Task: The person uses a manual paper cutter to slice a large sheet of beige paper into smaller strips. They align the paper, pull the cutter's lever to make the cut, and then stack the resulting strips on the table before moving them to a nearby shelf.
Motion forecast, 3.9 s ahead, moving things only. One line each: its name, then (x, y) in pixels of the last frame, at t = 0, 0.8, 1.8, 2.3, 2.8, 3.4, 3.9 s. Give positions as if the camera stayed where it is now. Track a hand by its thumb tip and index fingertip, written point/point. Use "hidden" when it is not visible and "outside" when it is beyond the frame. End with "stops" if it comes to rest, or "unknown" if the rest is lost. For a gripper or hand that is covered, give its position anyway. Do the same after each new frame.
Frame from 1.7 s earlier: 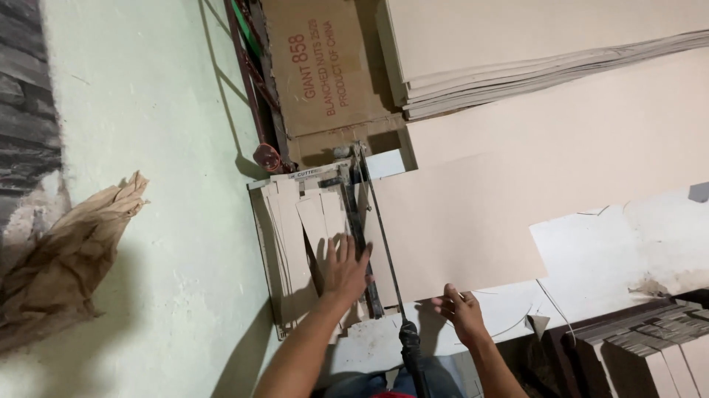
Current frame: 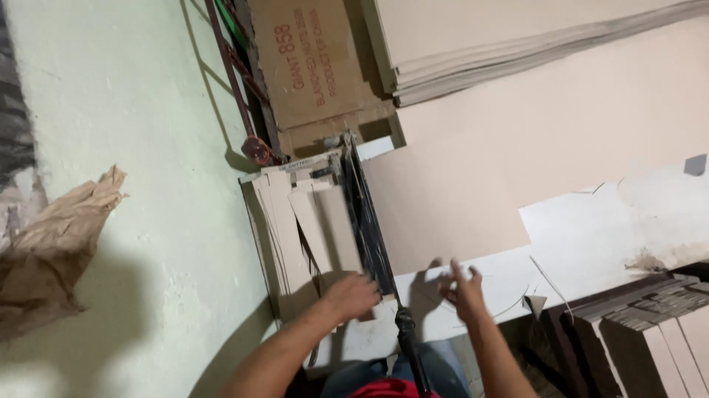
paper cutter lever with black handle: (394, 290) (394, 290) (394, 290) (394, 290) (393, 276) (391, 268) (395, 288)
beige paper sheet: (443, 201) (432, 209) (437, 208) (423, 209) (421, 211) (426, 211) (430, 208)
left hand: (363, 299)/(367, 301) (376, 266)/(359, 250) (375, 278)/(370, 281) (368, 266)/(366, 241) (375, 268)/(361, 250) (378, 266)/(365, 216) (371, 297)/(378, 297)
right hand: (454, 261)/(462, 268) (414, 288)/(418, 289) (453, 267)/(459, 273) (433, 266)/(432, 276) (383, 344)/(405, 299) (397, 329)/(406, 300) (451, 265)/(459, 270)

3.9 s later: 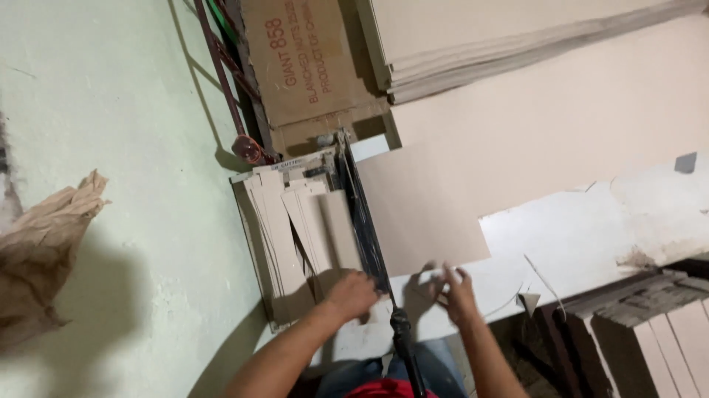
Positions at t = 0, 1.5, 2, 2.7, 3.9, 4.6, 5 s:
paper cutter lever with black handle: (389, 287) (384, 265) (389, 286) (389, 286) (389, 286) (389, 286) (385, 275)
beige paper sheet: (423, 207) (410, 211) (414, 208) (396, 214) (400, 211) (388, 218) (388, 217)
left hand: (364, 296)/(371, 296) (372, 268)/(358, 218) (379, 285)/(365, 299) (376, 269)/(359, 222) (367, 294)/(369, 294) (374, 269)/(353, 241) (369, 271)/(353, 250)
right hand: (444, 264)/(453, 268) (396, 331)/(401, 301) (415, 294)/(415, 302) (424, 266)/(420, 281) (423, 283)/(425, 285) (411, 271)/(407, 287) (382, 344)/(400, 302)

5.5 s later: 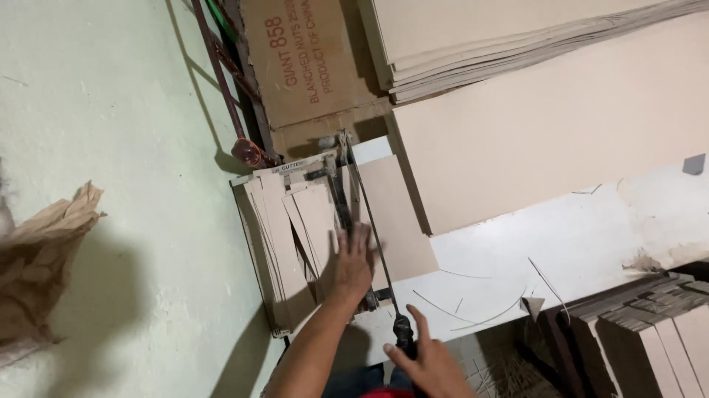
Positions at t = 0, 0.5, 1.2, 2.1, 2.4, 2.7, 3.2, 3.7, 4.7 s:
paper cutter lever with black handle: (389, 282) (389, 288) (389, 288) (386, 265) (389, 281) stops
beige paper sheet: (399, 219) (393, 215) (380, 224) (383, 225) (388, 221) (387, 216) (390, 223) (368, 224) (382, 224)
left hand: (375, 267)/(378, 233) (338, 295)/(346, 292) (378, 272)/(358, 231) (368, 270)/(356, 221) (383, 255)/(373, 240) (367, 306)/(367, 310) (348, 280)/(355, 266) (371, 275)/(356, 230) (392, 271)/(380, 270)
right hand: (387, 341)/(403, 305) (424, 256)/(428, 243) (408, 265)/(416, 247) (397, 331)/(401, 299) (393, 323)/(402, 300) (389, 270)/(416, 239) (413, 249)/(413, 244) (391, 252)/(391, 246) (398, 304)/(402, 300)

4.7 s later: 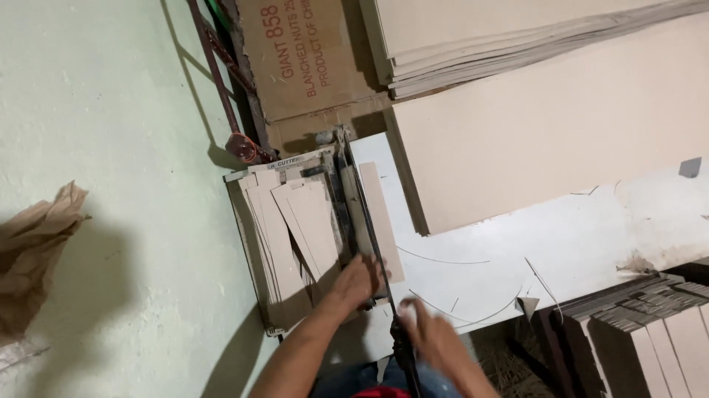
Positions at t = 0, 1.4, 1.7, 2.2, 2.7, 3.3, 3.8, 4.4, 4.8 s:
paper cutter lever with black handle: (388, 287) (392, 289) (389, 280) (382, 264) (387, 298) (389, 298) (386, 290) stops
beige paper sheet: (382, 223) (362, 228) (363, 227) (361, 227) (363, 246) hidden hidden hidden hidden
thin paper trimmings: (472, 296) (472, 296) (472, 296) (472, 296) (472, 296) (472, 296) (472, 296) (472, 296) (505, 292)
left hand: (392, 272)/(379, 271) (365, 272)/(354, 237) (361, 270)/(352, 258) (372, 274)/(358, 226) (369, 302)/(376, 296) (299, 319)/(301, 318) (321, 316)/(303, 297) (309, 388)/(305, 379) outside
right hand: (398, 306)/(402, 301) (385, 253)/(378, 246) (386, 321)/(403, 289) (386, 333)/(397, 306) (389, 352)/(397, 315) (413, 371)/(410, 327) (510, 390)/(509, 392) (548, 314)/(556, 295) (545, 298)/(546, 297)

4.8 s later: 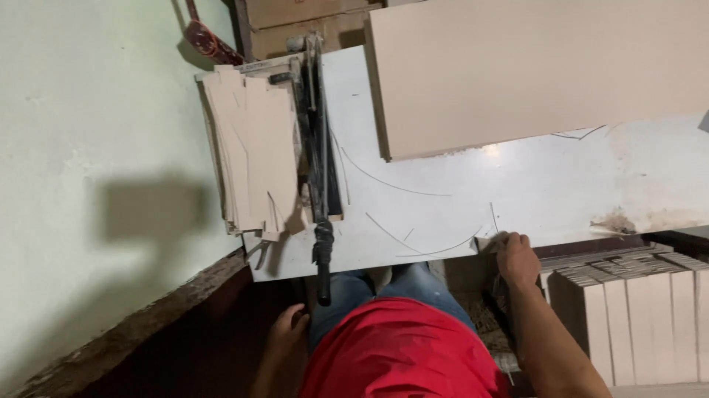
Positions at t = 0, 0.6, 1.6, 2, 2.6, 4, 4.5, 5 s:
thin paper trimmings: (454, 224) (427, 239) (391, 185) (442, 236) (473, 311) hidden hidden hidden
left hand: (305, 314)/(303, 305) (315, 324)/(313, 314) (311, 346)/(306, 342) (306, 309)/(304, 298) (270, 302)/(269, 296) (251, 162)/(216, 153) (245, 159)/(211, 149) (237, 156)/(213, 148)
right hand: (504, 243)/(508, 243) (446, 265)/(435, 248) (393, 198)/(388, 178) (430, 245)/(433, 239) (481, 325)/(479, 329) (258, 151)/(279, 153) (235, 135)/(271, 148) (242, 150)/(283, 148)

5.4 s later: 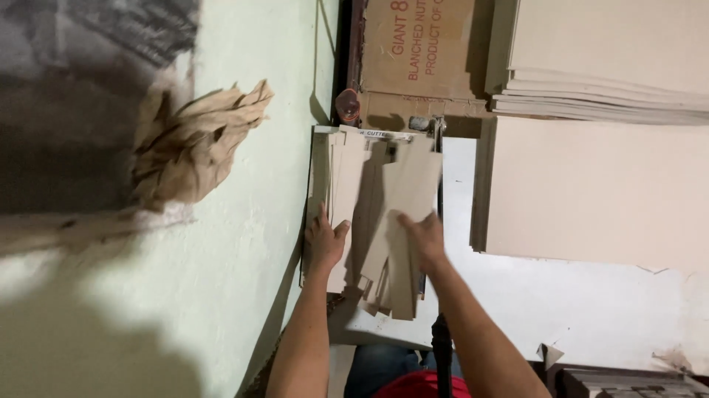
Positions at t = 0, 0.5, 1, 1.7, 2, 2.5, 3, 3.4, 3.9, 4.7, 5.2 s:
stack of beige paper strips: (371, 224) (369, 222) (348, 213) (338, 207) (337, 207) (336, 208) (337, 208) (336, 210) (347, 215) (352, 223) (352, 237)
small bunch of beige paper strips: hidden hidden hidden (374, 212) (375, 212) (377, 220) (374, 223) (399, 196) (370, 197) hidden hidden
left hand: (348, 223)/(320, 206) (347, 224)/(322, 210) (324, 191)/(321, 207) (360, 192)/(321, 202) (357, 194)/(320, 205) (359, 192)/(325, 206) (359, 194)/(326, 204) (354, 202)/(319, 204) (352, 207)/(319, 203) (352, 207)/(320, 218) (352, 228)/(321, 236)
right hand: (394, 213)/(413, 207) (385, 215)/(402, 214) (347, 201)/(363, 205) (365, 215)/(386, 213) (366, 215)/(386, 209) (364, 227)/(393, 219) (363, 228)/(395, 215) (381, 202)/(405, 186) (354, 192)/(369, 173) (361, 206)/(372, 222) (356, 226)/(375, 241)

